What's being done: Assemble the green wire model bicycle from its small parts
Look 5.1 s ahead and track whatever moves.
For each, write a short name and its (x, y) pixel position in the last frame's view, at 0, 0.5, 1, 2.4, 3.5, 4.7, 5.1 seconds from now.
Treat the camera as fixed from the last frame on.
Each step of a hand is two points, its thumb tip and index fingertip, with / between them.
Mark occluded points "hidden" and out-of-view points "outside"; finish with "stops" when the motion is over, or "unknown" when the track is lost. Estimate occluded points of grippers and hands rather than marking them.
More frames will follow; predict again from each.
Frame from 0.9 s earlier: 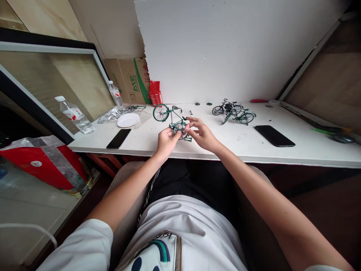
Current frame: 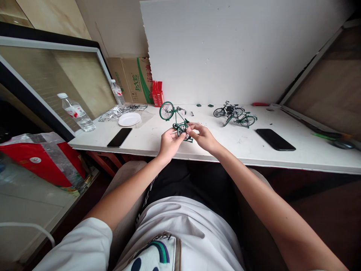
green wire model bicycle: (176, 121) (175, 124) (174, 126) (173, 128) stops
left hand: (189, 132)/(186, 128) (189, 134)/(186, 130) (188, 133)/(186, 132) (189, 134)/(186, 132) (188, 134)/(186, 134) (185, 134)/(186, 136) (185, 133)/(185, 134)
right hand: (186, 129)/(187, 134) (186, 130)/(188, 135) (185, 131)/(187, 136) (186, 132)/(186, 135) (186, 133)/(187, 134) (184, 141)/(186, 137) (186, 137)/(185, 138)

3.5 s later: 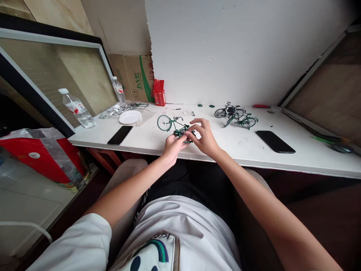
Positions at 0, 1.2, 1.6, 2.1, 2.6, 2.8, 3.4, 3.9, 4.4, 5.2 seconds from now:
green wire model bicycle: (175, 129) (176, 130) (176, 129) (176, 128) (175, 128) (175, 127) (179, 126) (182, 126) (181, 126) (186, 125)
right hand: (187, 133)/(188, 133) (185, 140)/(188, 136) (187, 136)/(186, 138) (187, 138)/(184, 137) (186, 139)/(182, 138) (186, 139)/(182, 138) (189, 138)/(186, 139) (189, 140)/(188, 139) (191, 138)/(191, 141) (193, 140)/(195, 140)

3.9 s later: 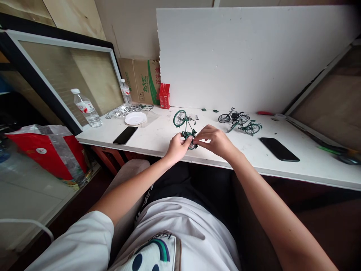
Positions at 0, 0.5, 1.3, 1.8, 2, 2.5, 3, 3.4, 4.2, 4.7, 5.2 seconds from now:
green wire model bicycle: (186, 129) (186, 129) (190, 129) (187, 128) (186, 127) (182, 129) (183, 130) (185, 131) (182, 135) stops
left hand: (194, 136)/(190, 136) (195, 137)/(191, 138) (198, 141)/(191, 139) (197, 138)/(190, 138) (195, 137)/(189, 138) (194, 134)/(190, 136) (195, 136)/(190, 137) (196, 138)/(190, 139) (193, 139)/(195, 140) (195, 140)/(196, 141) (195, 141)/(197, 143)

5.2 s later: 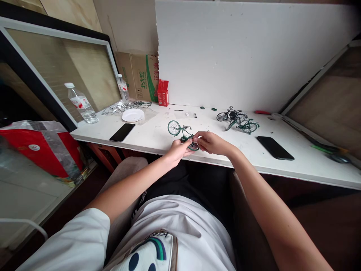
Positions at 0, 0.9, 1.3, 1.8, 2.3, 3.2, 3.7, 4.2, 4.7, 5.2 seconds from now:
green wire model bicycle: (183, 134) (182, 135) (182, 135) (182, 133) (179, 127) (180, 122) (181, 122) (185, 120) (182, 118) (178, 116)
left hand: (194, 139)/(196, 141) (194, 139)/(195, 141) (193, 138)/(195, 140) (192, 137)/(194, 139) (193, 132)/(189, 134) (193, 130)/(187, 130) (194, 131)/(188, 131) (197, 133)/(187, 130) (195, 131)/(185, 128) (191, 128)/(183, 126)
right hand: (194, 139)/(195, 144) (192, 140)/(194, 144) (193, 136)/(197, 145) (191, 141)/(195, 143) (193, 141)/(194, 140) (195, 135)/(195, 136) (196, 136)/(195, 136) (197, 136)/(197, 136) (195, 135)/(195, 133) (194, 132)/(192, 131)

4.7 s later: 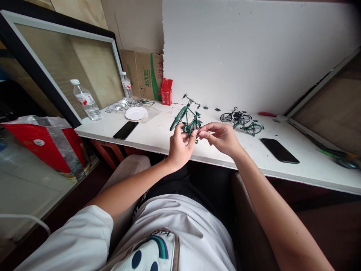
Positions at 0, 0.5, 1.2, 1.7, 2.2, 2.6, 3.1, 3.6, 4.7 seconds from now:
green wire model bicycle: (187, 117) (183, 115) (182, 118) (187, 120) (188, 119) (190, 119) (193, 119) (194, 120) (189, 118)
right hand: (200, 135)/(199, 133) (199, 132)/(197, 131) (199, 134)/(198, 131) (198, 133)/(202, 139) (202, 129)/(205, 141) (203, 130)/(205, 140) (203, 130)/(205, 141) (203, 132)/(204, 139) (204, 134)/(200, 134)

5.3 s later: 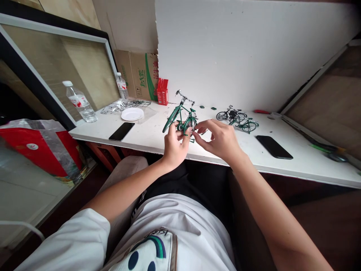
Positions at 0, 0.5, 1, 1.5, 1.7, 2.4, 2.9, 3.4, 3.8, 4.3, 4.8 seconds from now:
green wire model bicycle: (181, 115) (182, 118) (180, 119) (183, 119) (183, 119) (177, 124) (181, 122) (186, 122) (180, 121) (173, 122) (174, 119)
small green wire bicycle stand: (192, 140) (192, 140) (192, 140) (192, 140) (192, 140) (192, 140) (196, 133) (201, 127) (205, 121) (193, 125) (193, 126)
left hand: (193, 129)/(184, 126) (194, 131)/(185, 128) (192, 130)/(184, 128) (193, 132)/(185, 128) (193, 132)/(185, 127) (185, 130)/(186, 128) (190, 127)/(191, 127) (188, 123)/(194, 127) (184, 121)/(188, 123) (181, 121)/(182, 123) (184, 120)/(184, 123)
right hand: (196, 133)/(195, 131) (197, 133)/(196, 133) (195, 134)/(194, 131) (197, 133)/(195, 134) (195, 132)/(195, 134) (203, 133)/(201, 133) (192, 141)/(192, 141) (195, 140)/(194, 140) (208, 120)/(205, 116) (196, 126)/(196, 125) (197, 126)/(195, 127)

